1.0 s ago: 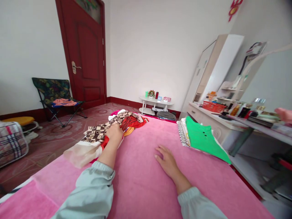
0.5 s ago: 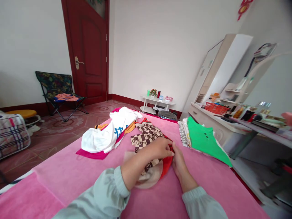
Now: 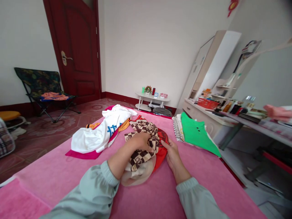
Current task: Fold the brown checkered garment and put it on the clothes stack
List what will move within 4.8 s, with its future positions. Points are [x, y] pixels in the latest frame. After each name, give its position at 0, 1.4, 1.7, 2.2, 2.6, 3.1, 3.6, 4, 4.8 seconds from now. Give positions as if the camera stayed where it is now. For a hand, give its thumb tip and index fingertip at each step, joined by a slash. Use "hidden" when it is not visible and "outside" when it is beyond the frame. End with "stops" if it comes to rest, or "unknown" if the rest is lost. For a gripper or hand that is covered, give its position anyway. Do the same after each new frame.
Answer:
brown checkered garment: [145, 148] [152, 138] [152, 143] [154, 143] [153, 146] [154, 147] [160, 151] [155, 131] [155, 134]
right hand: [161, 140]/[161, 135] [191, 128]/[192, 126] [172, 137]/[173, 133] [173, 137]/[172, 137] [174, 138]/[179, 132] [175, 143]/[175, 141] [193, 143]/[185, 134] [184, 131]/[192, 124] [168, 154]/[169, 151]

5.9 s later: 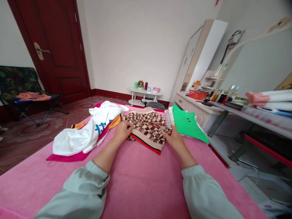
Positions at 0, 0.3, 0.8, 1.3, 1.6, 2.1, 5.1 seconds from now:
left hand: [132, 128]/[134, 127] [132, 127]/[134, 127] [138, 126]/[139, 127] [137, 129]/[141, 126] [146, 123]/[145, 121] [156, 133]/[155, 121] unknown

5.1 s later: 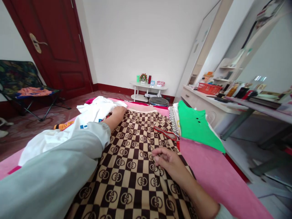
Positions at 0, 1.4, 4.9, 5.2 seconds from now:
brown checkered garment: hidden [154, 156] [143, 165] [138, 157]
right hand: [155, 157]/[153, 154] [187, 113]/[186, 111] unknown

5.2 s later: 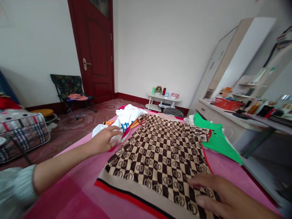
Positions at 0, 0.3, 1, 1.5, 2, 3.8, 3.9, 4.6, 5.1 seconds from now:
brown checkered garment: [162, 159] [162, 159] [162, 159] [159, 152] [161, 153] [166, 153] [166, 153] [159, 146] [160, 151]
left hand: [121, 143]/[124, 136] [129, 134]/[129, 123] [128, 121]/[134, 117] [138, 124]/[136, 123] [142, 119]/[143, 117] [146, 155]/[147, 155] [161, 148]/[162, 143] [162, 137]/[159, 130] [153, 129]/[153, 124]
right hand: [197, 200]/[190, 186] [161, 170]/[158, 163] [162, 170]/[158, 163] [162, 169]/[159, 163] [164, 170]/[159, 163] [202, 163]/[201, 166] [194, 155]/[193, 156] [164, 124]/[166, 122] [158, 137]/[157, 132]

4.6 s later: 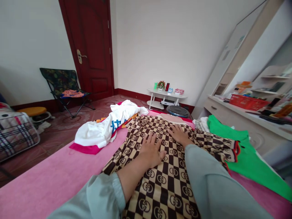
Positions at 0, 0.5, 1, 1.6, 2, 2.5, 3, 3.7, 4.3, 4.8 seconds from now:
brown checkered garment: [162, 163] [163, 173] [158, 173] [169, 186] [163, 186] [164, 196] [175, 173] [174, 171] [167, 164] [169, 166]
left hand: [167, 152]/[162, 139] [153, 140]/[154, 132] [138, 128]/[132, 126] [170, 150]/[175, 137] [107, 209]/[113, 189] [105, 207]/[101, 211] outside [164, 155]/[162, 152] [152, 143]/[150, 140] [143, 139]/[143, 140]
right hand: [169, 129]/[171, 125] [161, 151]/[160, 143] [161, 152]/[159, 144] [177, 146]/[180, 138] [171, 146]/[170, 139] [164, 122]/[165, 121] [172, 132]/[172, 131] [182, 130]/[180, 126] [158, 123]/[159, 120] [158, 120]/[159, 116]

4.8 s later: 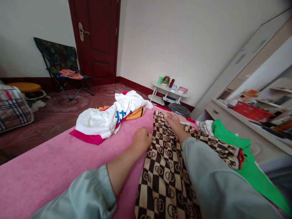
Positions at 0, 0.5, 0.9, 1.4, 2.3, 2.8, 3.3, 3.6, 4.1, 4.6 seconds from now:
brown checkered garment: [172, 164] [185, 185] [195, 198] [196, 194] [199, 192] [191, 183] [204, 207] [218, 218] outside [202, 195]
left hand: [149, 135]/[148, 136] [159, 141]/[153, 135] [162, 153]/[154, 148] [154, 145]/[150, 145] [174, 139]/[174, 131] [169, 132]/[162, 123] [162, 174]/[168, 154] outside unknown
right hand: [165, 117]/[166, 113] [180, 205]/[172, 203] outside outside outside outside outside outside outside outside

